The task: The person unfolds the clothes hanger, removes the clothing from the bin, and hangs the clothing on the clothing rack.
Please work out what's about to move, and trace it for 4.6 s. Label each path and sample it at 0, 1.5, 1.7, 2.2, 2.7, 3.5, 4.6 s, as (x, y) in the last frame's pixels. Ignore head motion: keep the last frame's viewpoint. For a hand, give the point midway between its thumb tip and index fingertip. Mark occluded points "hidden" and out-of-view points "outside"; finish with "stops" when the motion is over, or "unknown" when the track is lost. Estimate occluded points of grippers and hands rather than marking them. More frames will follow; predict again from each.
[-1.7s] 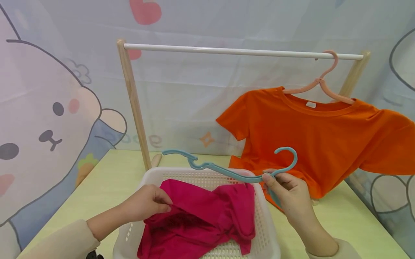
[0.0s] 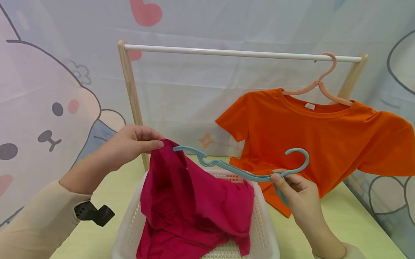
teal folding clothes hanger: (279, 176) (265, 180) (260, 181) (254, 181) (250, 181) (251, 181) (247, 178)
magenta T-shirt: (191, 205) (195, 215) (195, 215) (197, 218) stops
left hand: (166, 144) (194, 171) (200, 174) (215, 177) (227, 180) (237, 182) (231, 181)
right hand: (266, 173) (253, 180) (250, 180) (243, 180) (239, 181) (240, 181) (240, 178)

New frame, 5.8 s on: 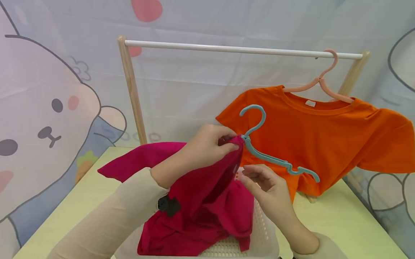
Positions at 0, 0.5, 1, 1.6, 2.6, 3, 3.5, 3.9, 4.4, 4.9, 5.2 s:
teal folding clothes hanger: (246, 137) (253, 120) (250, 107) (221, 96) (191, 117) (187, 133) (184, 141) (180, 140) (185, 142) (203, 148) (210, 151)
magenta T-shirt: (198, 200) (201, 193) (202, 186) (199, 181) (195, 187) (193, 192) (192, 195) (191, 194) (192, 196) (194, 197) (196, 199)
left hand: (235, 145) (242, 130) (240, 118) (216, 107) (188, 128) (184, 141) (181, 148) (177, 146) (181, 149) (196, 153) (203, 155)
right hand: (239, 172) (235, 169) (241, 173) (246, 179) (260, 179) (265, 177) (273, 177) (276, 174) (273, 167) (262, 162) (251, 160)

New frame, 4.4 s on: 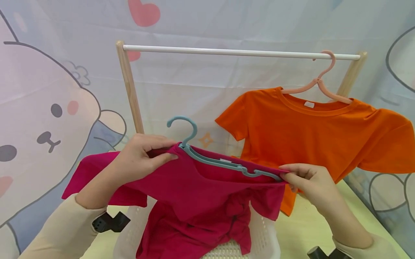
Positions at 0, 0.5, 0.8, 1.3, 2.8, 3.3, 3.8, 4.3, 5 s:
teal folding clothes hanger: (184, 145) (201, 151) (209, 154) (220, 154) (217, 158) (218, 161) (219, 162) (225, 152) (240, 145)
magenta T-shirt: (191, 199) (194, 201) (196, 203) (198, 203) (198, 205) (198, 206) (198, 207) (200, 204) (205, 207)
left hand: (180, 152) (195, 156) (202, 158) (212, 159) (210, 163) (211, 165) (212, 165) (200, 163) (178, 166)
right hand: (273, 170) (262, 164) (251, 162) (239, 158) (234, 172) (233, 175) (232, 177) (240, 168) (254, 163)

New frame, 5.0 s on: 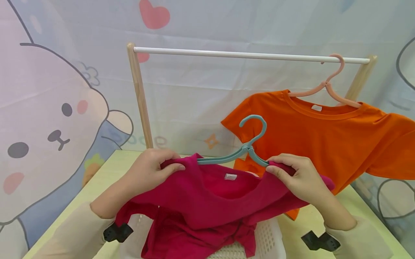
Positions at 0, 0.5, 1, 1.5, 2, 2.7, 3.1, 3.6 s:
teal folding clothes hanger: (247, 147) (239, 147) (236, 144) (233, 144) (234, 145) (239, 137) (251, 116) hidden
magenta T-shirt: (211, 209) (209, 209) (208, 209) (209, 208) (209, 208) (211, 203) (221, 188) hidden
left hand: (184, 166) (177, 165) (179, 165) (178, 163) (178, 164) (171, 159) (154, 159) unknown
right hand: (261, 165) (265, 166) (271, 167) (271, 167) (274, 164) (269, 159) (280, 142) unknown

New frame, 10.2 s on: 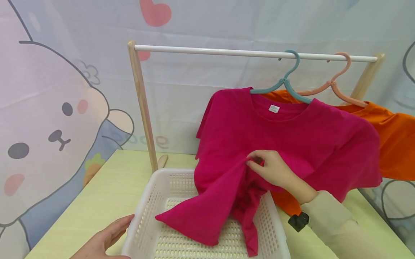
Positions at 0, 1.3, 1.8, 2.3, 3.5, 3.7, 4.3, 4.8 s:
magenta T-shirt: (265, 153) (272, 146) stops
right hand: (243, 161) (264, 130) (261, 146) (258, 160) (242, 173) (240, 175) (240, 173) (242, 167)

